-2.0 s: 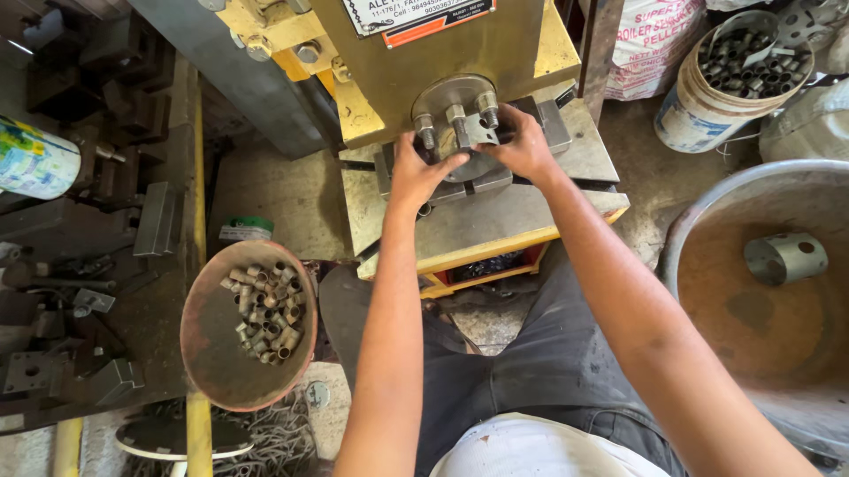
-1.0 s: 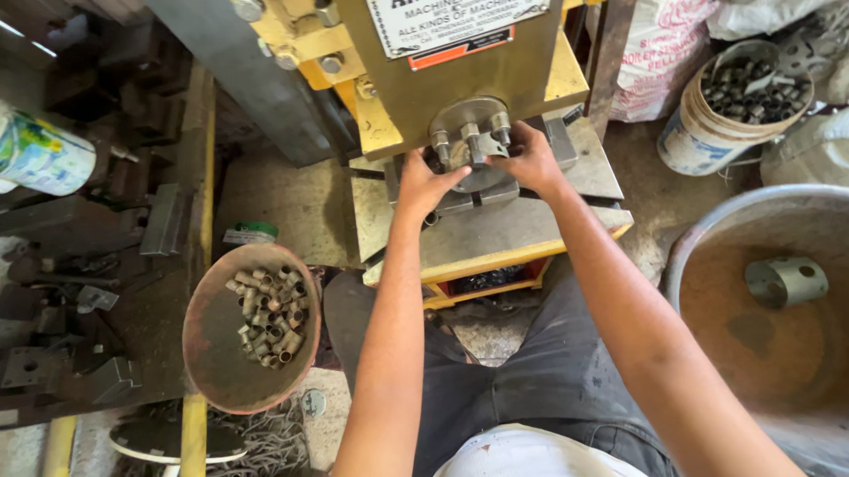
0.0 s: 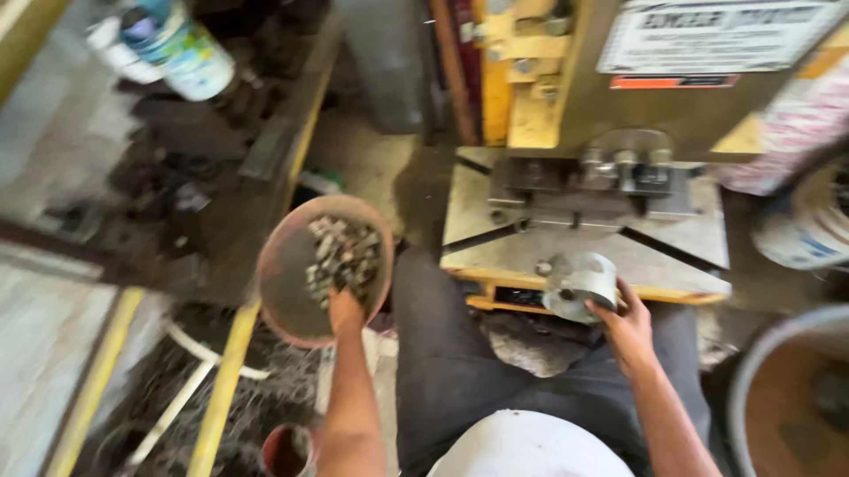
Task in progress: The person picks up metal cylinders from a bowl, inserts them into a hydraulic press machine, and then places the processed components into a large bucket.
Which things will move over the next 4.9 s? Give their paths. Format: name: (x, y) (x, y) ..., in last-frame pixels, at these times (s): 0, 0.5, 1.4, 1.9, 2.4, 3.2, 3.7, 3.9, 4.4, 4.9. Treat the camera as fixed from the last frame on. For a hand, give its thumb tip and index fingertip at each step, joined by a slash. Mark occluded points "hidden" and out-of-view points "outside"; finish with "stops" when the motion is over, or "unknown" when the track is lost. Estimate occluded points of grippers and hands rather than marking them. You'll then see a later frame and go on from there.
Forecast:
perforated metal cylinder with studs: (581, 286) (586, 197) (583, 195) (574, 195) (575, 189) (583, 186) (587, 185) (587, 184) (583, 185) (585, 190)
small metal sleeve: hidden (363, 291) hidden hidden hidden hidden hidden hidden hidden (544, 192)
left hand: (356, 299)/(350, 284) (381, 290)/(368, 280) (569, 176)/(552, 167) (559, 173)/(545, 170) (559, 172)/(549, 165) (568, 171)/(561, 161) (581, 195)/(564, 160) (581, 194)/(566, 156) (576, 196)/(567, 167) (571, 214)/(551, 165)
right hand: (589, 306)/(611, 276) (598, 206)/(612, 183) (590, 200)/(612, 169) (588, 198)/(609, 169) (587, 196)/(614, 164) (584, 192)/(608, 163) (584, 191)/(608, 165) (584, 191)/(609, 165) (582, 191)/(606, 172) (599, 209)/(627, 168)

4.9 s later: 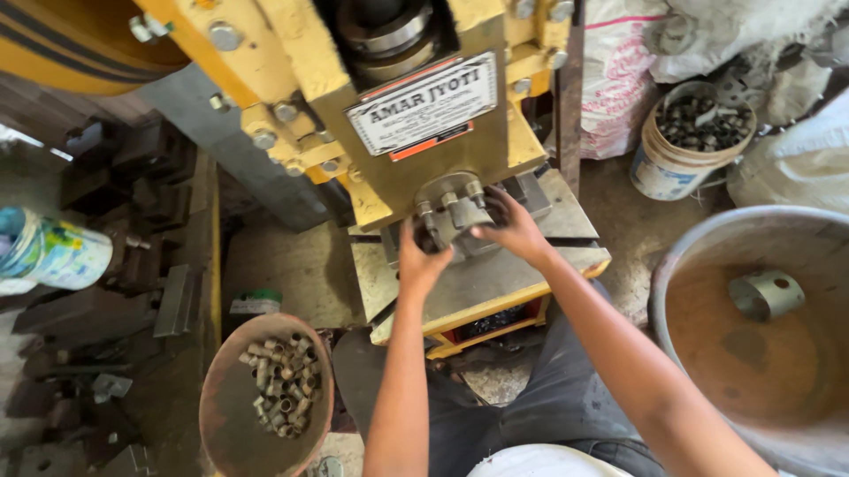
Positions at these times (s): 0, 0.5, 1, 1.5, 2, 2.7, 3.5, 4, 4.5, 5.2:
perforated metal cylinder with studs: (458, 220) (474, 305) (483, 310) (467, 240) (458, 228) stops
small metal sleeve: (424, 236) (441, 299) (449, 302) hidden hidden hidden hidden hidden hidden hidden
small metal sleeve: hidden hidden hidden (288, 382) (412, 252) hidden hidden hidden hidden hidden
left hand: (454, 246)/(419, 211) (358, 327)/(349, 317) (307, 373)/(299, 353) (308, 373)/(289, 367) (427, 255)/(414, 241) (444, 215)/(433, 211) (450, 210)/(437, 204) (451, 222)/(442, 212) (450, 238)/(422, 212) (450, 239)/(435, 217)
right hand: (474, 232)/(486, 186) (489, 318)/(490, 283) (495, 321)/(501, 287) (480, 248)/(487, 225) (472, 234)/(475, 209) (468, 227)/(480, 194) (470, 221)/(478, 194) (469, 223)/(478, 197) stops

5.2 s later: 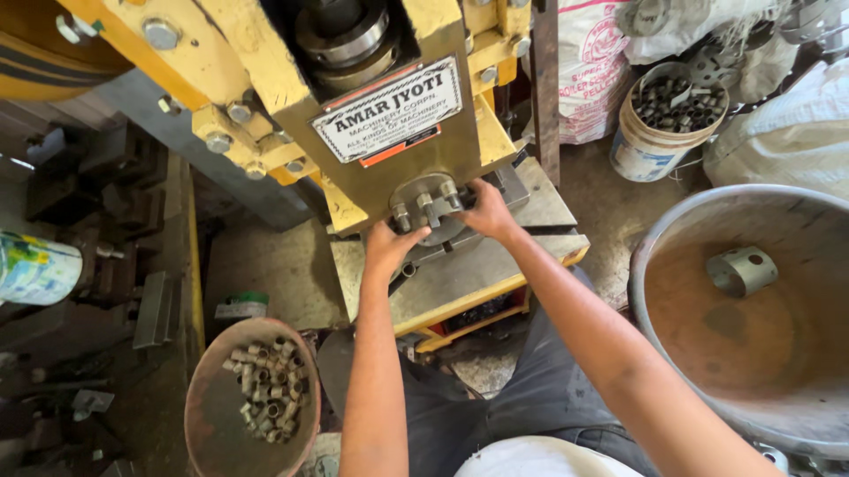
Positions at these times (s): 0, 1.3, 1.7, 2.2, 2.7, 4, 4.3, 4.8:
perforated metal cylinder with studs: (439, 216) (480, 310) (478, 323) (508, 320) (744, 326) hidden hidden hidden
left hand: (428, 231)/(412, 210) (446, 304)/(432, 284) (441, 318)/(436, 295) (475, 322)/(460, 293) (537, 363)/(525, 312) (474, 333)/(468, 313) (462, 347)/(457, 329) (459, 360)/(455, 341)
right hand: (450, 213)/(460, 189) (559, 285)/(521, 280) (548, 324)/(517, 309) (572, 324)/(539, 301) (735, 370)/(722, 354) outside (781, 275)/(810, 258) (725, 308)/(780, 300)

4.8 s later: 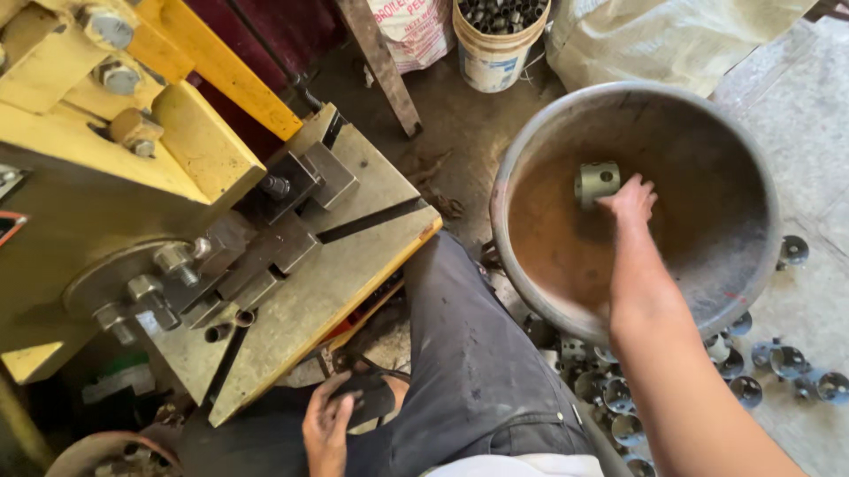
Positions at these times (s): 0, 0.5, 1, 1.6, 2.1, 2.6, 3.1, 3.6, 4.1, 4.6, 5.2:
perforated metal cylinder: (598, 184) (548, 198) outside outside (203, 405) (187, 334) (202, 307) (201, 292) (203, 287) (203, 281) (213, 276)
small metal sleeve: hidden hidden hidden hidden outside (219, 414) (189, 357) (156, 316) hidden hidden hidden
left hand: (349, 398)/(340, 376) (392, 372)/(374, 342) (350, 449)/(302, 402) outside outside (235, 419)/(212, 418) (200, 346)/(182, 340) (165, 294)/(141, 294) (175, 273)/(160, 277) (181, 255)/(165, 251) (181, 262)/(181, 267)
right hand: (594, 201)/(637, 173) (573, 195)/(576, 186) (354, 383)/(337, 357) (375, 411)/(356, 364) (326, 300)/(307, 251) (255, 273)/(241, 217) (245, 261)/(227, 211) (246, 247)/(223, 208) (264, 241)/(220, 205) (235, 269)/(218, 200) (237, 243)/(221, 211)

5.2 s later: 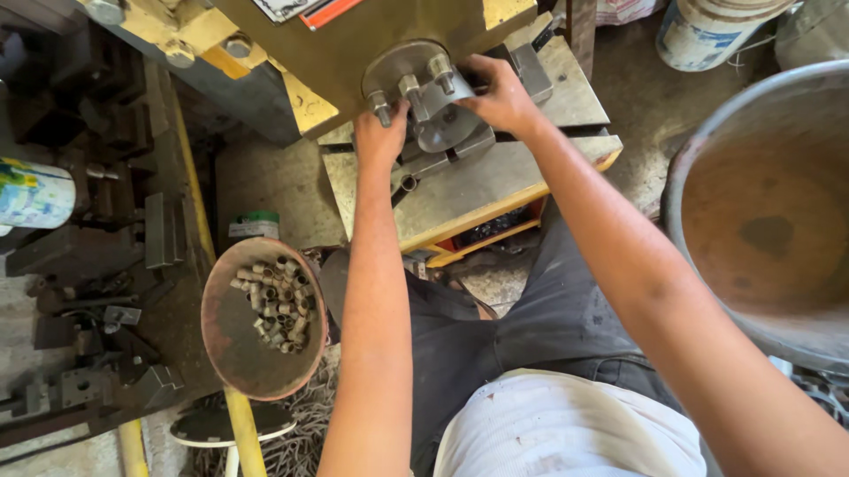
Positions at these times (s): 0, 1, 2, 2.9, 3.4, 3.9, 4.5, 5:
perforated metal cylinder: (443, 111) (437, 113) (445, 114) (488, 203) (486, 196) (452, 116) (456, 110) (447, 114)
small metal sleeve: hidden hidden hidden (452, 191) (443, 187) (409, 123) hidden hidden
left hand: (404, 101)/(397, 109) (429, 130)/(395, 107) (434, 131)/(409, 104) (312, 296)/(290, 293) (298, 321)/(296, 313) (333, 286)/(316, 280) (432, 94)/(414, 104) (424, 100)/(412, 99)
right hand: (456, 102)/(454, 70) (443, 116)/(459, 66) (450, 115)/(465, 74) (498, 225)/(501, 182) (496, 219)/(507, 172) (468, 125)/(472, 81) (464, 122)/(470, 68) (458, 118)/(466, 68)

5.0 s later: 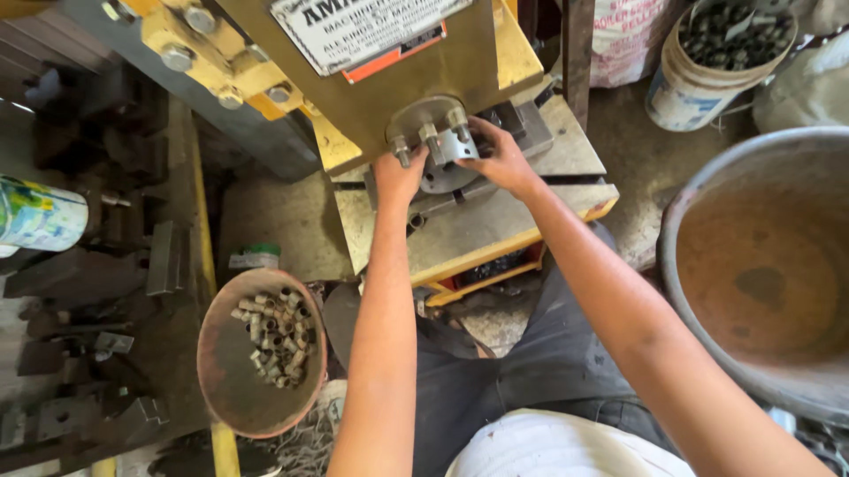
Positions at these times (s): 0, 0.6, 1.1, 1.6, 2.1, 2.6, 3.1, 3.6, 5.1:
perforated metal cylinder: (447, 159) (449, 162) (449, 160) (450, 159) (456, 160) (453, 171) (471, 282) (485, 275) (454, 169)
small metal sleeve: hidden hidden hidden hidden hidden hidden (433, 283) (448, 268) hidden
left hand: (427, 146)/(416, 144) (430, 149)/(416, 146) (437, 178)/(410, 146) (436, 177)/(405, 151) (442, 179)/(430, 157) (442, 208)/(404, 160) (332, 330)/(312, 321) (300, 379)/(297, 369) (429, 160)/(421, 161)
right hand: (458, 164)/(466, 120) (455, 165)/(466, 122) (456, 163)/(463, 127) (457, 163)/(468, 124) (464, 164)/(472, 134) (466, 196)/(484, 143) (478, 298)/(478, 261) (499, 296)/(506, 255) (460, 179)/(470, 138)

